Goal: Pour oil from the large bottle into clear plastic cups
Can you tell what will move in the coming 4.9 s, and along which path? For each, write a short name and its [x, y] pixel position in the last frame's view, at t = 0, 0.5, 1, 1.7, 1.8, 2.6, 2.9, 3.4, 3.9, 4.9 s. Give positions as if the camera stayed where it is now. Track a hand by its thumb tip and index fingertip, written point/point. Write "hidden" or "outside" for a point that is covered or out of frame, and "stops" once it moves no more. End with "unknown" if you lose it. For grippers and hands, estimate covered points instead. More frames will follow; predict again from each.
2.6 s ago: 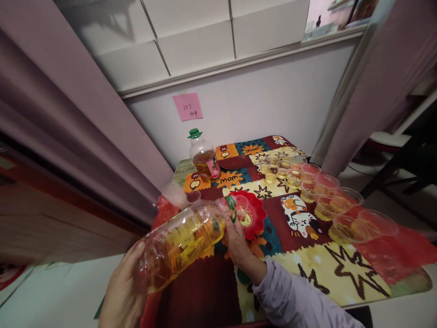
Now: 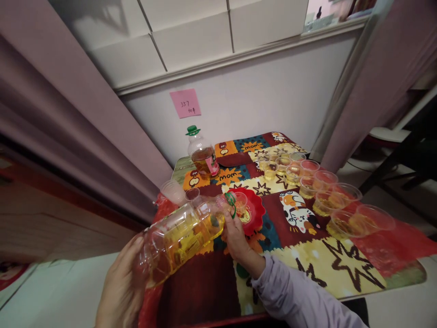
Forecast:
large open oil bottle with green handle: [183, 239] [184, 240] [187, 239] [182, 245] [178, 248] [180, 247] [177, 246] stops
clear plastic cup: [240, 204] [240, 204] [240, 204] [240, 204] [240, 204] [240, 204] [238, 204] [238, 200] [275, 170] [271, 174]
right hand: [225, 211]/[221, 206] [226, 211]/[220, 208] [226, 210]/[222, 204] [196, 232]/[205, 205] [189, 241]/[201, 207] [236, 208]/[241, 189] [232, 208]/[237, 195] [232, 202]/[238, 190] [274, 176]/[276, 163] [274, 177]/[276, 164]

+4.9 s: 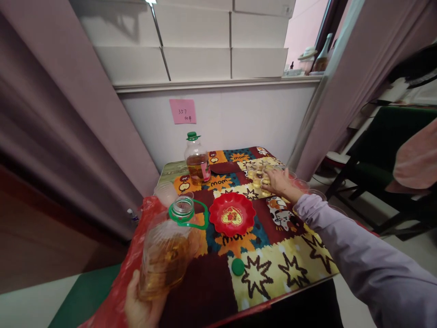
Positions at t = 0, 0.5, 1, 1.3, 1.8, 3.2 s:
clear plastic cup: hidden hidden [192, 198] [233, 205] [232, 208] [238, 206]
right hand: [263, 184]/[265, 173] [202, 203]/[200, 193] [194, 204]/[196, 204] [235, 204]/[239, 204] [235, 210]/[237, 211] [192, 247]/[211, 197]

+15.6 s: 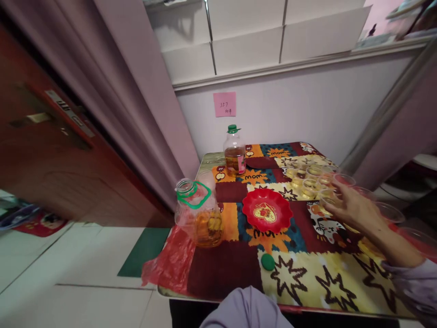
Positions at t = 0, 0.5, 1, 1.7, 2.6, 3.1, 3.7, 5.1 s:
stack of clear plastic cups: [207, 182] [207, 182] [207, 182] [207, 182] [207, 182] [214, 181] [226, 185] [223, 186]
right hand: [323, 201]/[328, 183] [319, 203]/[322, 193] [319, 200]/[323, 187] [301, 185]/[302, 181] [207, 191]/[216, 167] [213, 191]/[217, 180] [223, 195]/[228, 183] [221, 180]/[226, 179]

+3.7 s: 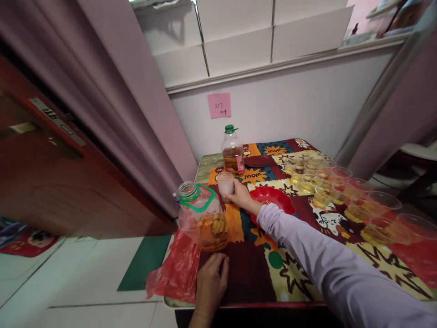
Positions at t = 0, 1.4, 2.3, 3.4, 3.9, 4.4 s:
large open oil bottle with green handle: [203, 219] [203, 219] [203, 219] [203, 219] [214, 219] [224, 219]
clear plastic cup: hidden [222, 174] [268, 201] [272, 203] stops
left hand: [226, 258]/[229, 263] [225, 258]/[228, 263] [226, 257]/[228, 261] [225, 260]/[228, 262] [215, 263]/[218, 269] [199, 227]/[207, 224]
right hand: [224, 197]/[228, 184] [222, 181]/[226, 180] [272, 204]/[272, 205] [179, 213]/[205, 167] [207, 220]/[216, 207] [232, 238]/[251, 213]

